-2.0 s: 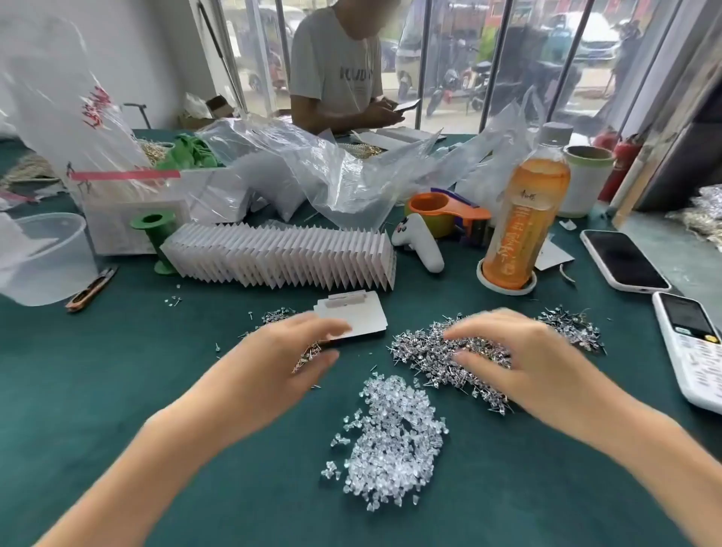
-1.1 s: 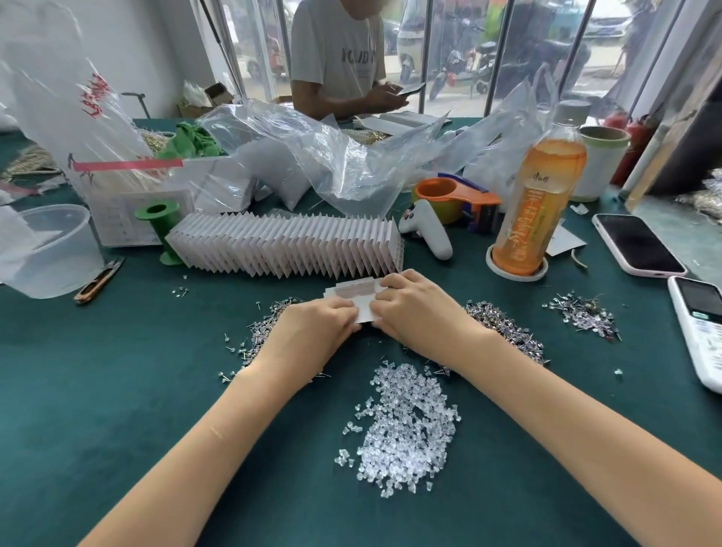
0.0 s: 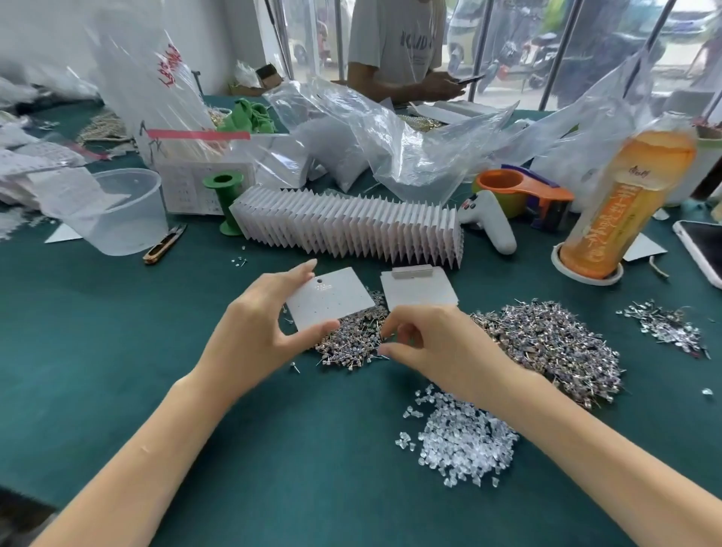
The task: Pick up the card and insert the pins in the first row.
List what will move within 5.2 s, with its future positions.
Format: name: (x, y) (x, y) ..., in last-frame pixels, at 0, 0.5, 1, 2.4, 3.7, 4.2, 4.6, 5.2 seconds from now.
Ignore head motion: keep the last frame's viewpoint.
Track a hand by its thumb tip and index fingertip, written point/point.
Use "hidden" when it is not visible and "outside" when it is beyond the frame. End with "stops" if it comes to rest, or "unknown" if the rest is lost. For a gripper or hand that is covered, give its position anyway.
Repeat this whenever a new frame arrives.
white earring display card: (329, 300) (342, 308) (374, 339) (373, 344) (347, 308) (347, 309) stops
small silver stud pin: hidden hidden (357, 319) (348, 336) (317, 316) (319, 316) (320, 318) (323, 321)
left hand: (339, 326)/(316, 259) (352, 342)/(333, 263) (383, 370)/(364, 265) (388, 370)/(369, 267) (358, 333)/(322, 244) (357, 335)/(327, 249) (358, 337)/(330, 252) (360, 338)/(336, 257)
right hand: (376, 345)/(384, 340) (369, 349)/(373, 349) (357, 321)/(355, 321) (347, 334)/(345, 335) (369, 361)/(375, 357) (359, 358)/(363, 355) (361, 361)/(359, 349) (371, 360)/(367, 358)

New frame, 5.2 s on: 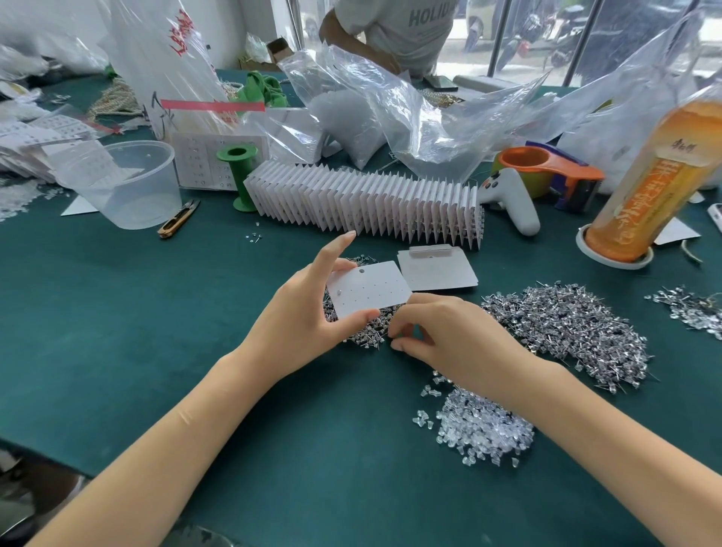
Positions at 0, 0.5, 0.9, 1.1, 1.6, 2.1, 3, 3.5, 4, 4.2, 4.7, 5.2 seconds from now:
white earring display card: (369, 290) (387, 308) (394, 319) (395, 321) (415, 324) (458, 339) (511, 345) (514, 355) (500, 369) (499, 370) (492, 374) (488, 379)
small silver stud pin: (341, 297) (355, 308) (366, 319) (368, 321) (380, 324) hidden hidden hidden hidden hidden hidden hidden
small silver stud pin: hidden (392, 294) (381, 312) (382, 314) (393, 324) hidden hidden hidden hidden hidden hidden hidden
clear plastic earring back: hidden hidden hidden hidden hidden hidden (425, 393) (430, 356) (476, 346) (477, 352) (475, 359) (472, 367)
left hand: (378, 315)/(355, 231) (393, 335)/(376, 242) (402, 351)/(391, 249) (402, 351)/(391, 250) (419, 355)/(398, 240) (460, 377)/(462, 255) (424, 398)/(423, 392) (424, 364)/(427, 360) (474, 353)/(481, 344) (471, 358)/(482, 348) (472, 366)/(480, 357) (472, 373)/(480, 364)
right hand: (389, 338)/(384, 335) (390, 292)/(391, 297) (384, 307)/(381, 310) (386, 307)/(381, 311) (397, 298)/(394, 270) (418, 329)/(424, 314) (481, 335)/(518, 328) (476, 347)/(522, 339) (480, 359)/(524, 354) (479, 356)/(520, 354) (480, 354)/(514, 356) (477, 358)/(512, 363)

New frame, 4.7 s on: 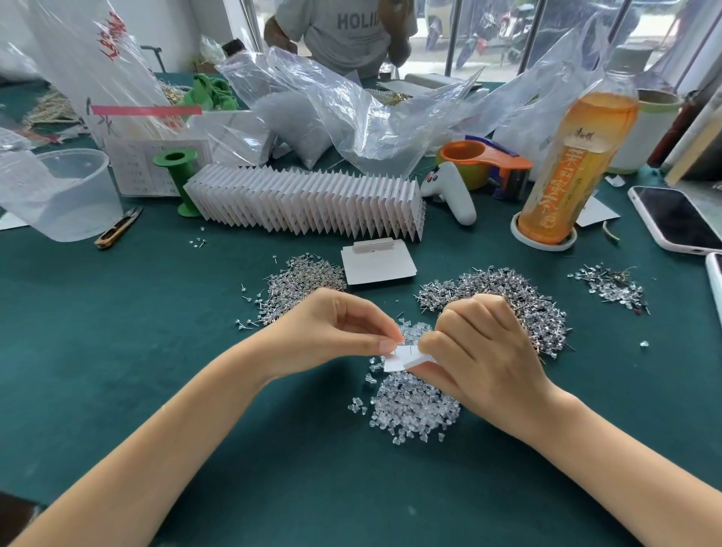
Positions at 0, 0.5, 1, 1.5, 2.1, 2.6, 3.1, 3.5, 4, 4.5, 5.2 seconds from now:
white earring display card: (415, 356) (412, 362) (413, 358) (412, 361) (412, 362) (411, 362) (422, 350) (422, 350) (423, 347) (423, 348) (406, 368)
clear plastic earring back: hidden hidden hidden hidden hidden hidden hidden hidden (367, 373) (371, 368) (402, 341)
left hand: (396, 351)/(405, 342) (397, 357)/(405, 349) (396, 344)/(409, 332) (396, 352)/(407, 336) (398, 357)/(407, 344) (400, 358)/(409, 338) (370, 373)/(372, 367) (372, 380)/(374, 377) (360, 372)/(370, 372) (365, 371)/(368, 368) (403, 346)/(402, 342)
right hand: (403, 339)/(435, 338) (402, 342)/(434, 345) (404, 337)/(433, 344) (406, 341)/(435, 348) (407, 341)/(435, 349) (417, 335)/(440, 351) (407, 331)/(443, 334) (406, 338)/(441, 335) (400, 339)/(440, 332) (399, 341)/(440, 332) (400, 347)/(432, 352)

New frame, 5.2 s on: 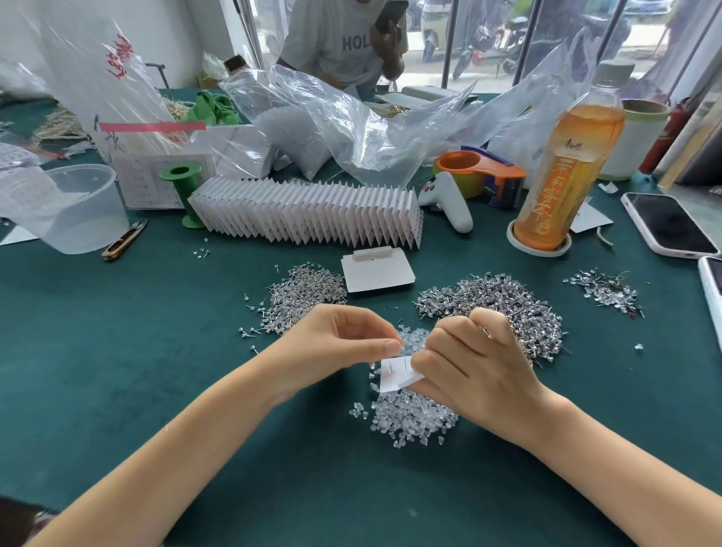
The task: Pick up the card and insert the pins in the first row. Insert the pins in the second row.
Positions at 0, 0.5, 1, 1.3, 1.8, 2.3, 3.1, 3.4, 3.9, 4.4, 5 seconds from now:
white earring display card: (406, 372) (406, 375) (405, 376) (405, 377) (404, 378) (406, 376) (404, 382) (406, 378) (421, 338) (404, 293) (301, 274)
small silver stud pin: hidden hidden hidden hidden hidden hidden hidden hidden hidden (382, 297) (286, 279)
clear plastic earring back: (402, 346) (406, 358) (405, 363) hidden hidden hidden hidden hidden hidden hidden hidden
left hand: (403, 351)/(402, 347) (407, 361)/(409, 359) (407, 362)/(411, 359) (407, 364)/(410, 360) (413, 368)/(412, 364) (408, 362)/(410, 359) (405, 372)/(408, 375) (406, 370)/(405, 371) (395, 346)/(410, 332) (375, 304)/(373, 309) (310, 307)/(286, 240)
right hand: (400, 352)/(431, 356) (395, 354)/(428, 357) (397, 353)/(428, 358) (400, 352)/(429, 359) (399, 355)/(426, 357) (406, 350)/(430, 357) (414, 345)/(431, 361) (426, 341)/(430, 357) (393, 334)/(437, 319) (417, 288)/(418, 284) (342, 315)/(352, 313)

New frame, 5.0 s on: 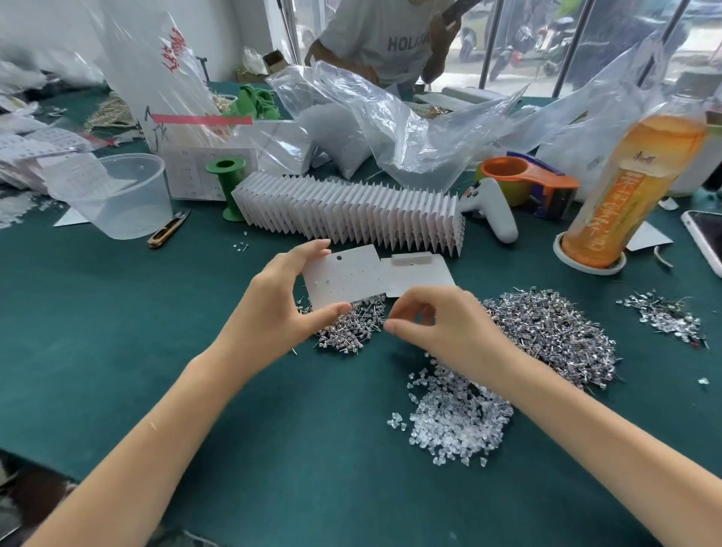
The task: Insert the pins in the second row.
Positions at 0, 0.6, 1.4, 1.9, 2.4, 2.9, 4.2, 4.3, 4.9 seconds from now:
white earring display card: (344, 276) (343, 284) (357, 296) (378, 316) (381, 325) (370, 305) (382, 321) (384, 323) (388, 330)
small silver stud pin: (328, 281) (327, 289) (340, 300) (362, 316) (366, 325) (351, 307) (362, 321) (364, 323) (368, 329)
small silver stud pin: hidden hidden (391, 338) (389, 314) (381, 322) (363, 305) (375, 321) (377, 322) (382, 329)
small silver stud pin: hidden hidden hidden hidden hidden hidden (398, 307) (394, 311) (394, 325)
left hand: (351, 310)/(331, 241) (350, 314)/(329, 252) (359, 326)/(346, 264) (377, 348)/(368, 273) (385, 357)/(378, 271) (372, 335)/(356, 254) (381, 352)/(371, 268) (383, 352)/(374, 269) (387, 358)/(380, 275)
right hand: (382, 321)/(392, 320) (361, 333)/(363, 329) (396, 334)/(385, 334) (396, 314)/(386, 313) (392, 324)/(384, 322) (394, 303)/(405, 314) (398, 304)/(393, 296) (395, 307)/(395, 308) (394, 313)/(389, 320)

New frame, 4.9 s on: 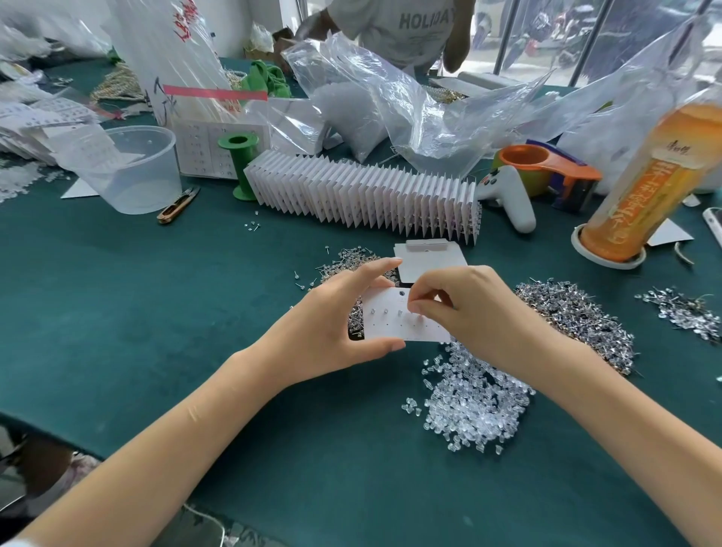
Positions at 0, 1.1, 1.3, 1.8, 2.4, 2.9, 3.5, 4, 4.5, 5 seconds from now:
white earring display card: (406, 315) (409, 303) (413, 300) (477, 279) (462, 291) (452, 359) (444, 382) (446, 389) (443, 380) (445, 393)
clear plastic earring back: hidden hidden hidden hidden (414, 385) (429, 307) (452, 352) (453, 359) (455, 349) (451, 357)
left hand: (404, 343)/(400, 258) (406, 340)/(396, 243) (406, 323)/(393, 241) (409, 385)/(420, 378) (408, 384)/(417, 384) (429, 320)/(426, 304) (449, 358)/(452, 349) (449, 362)/(458, 354) (454, 354)/(462, 342) (444, 360)/(457, 351)
right hand: (411, 299)/(406, 306) (399, 294)/(391, 293) (403, 298)/(400, 289) (470, 277)/(471, 263) (453, 290)/(458, 272) (477, 333)/(456, 340) (459, 353)/(451, 358) (460, 356)/(454, 362) (459, 354)/(443, 357) (452, 360)/(435, 365)

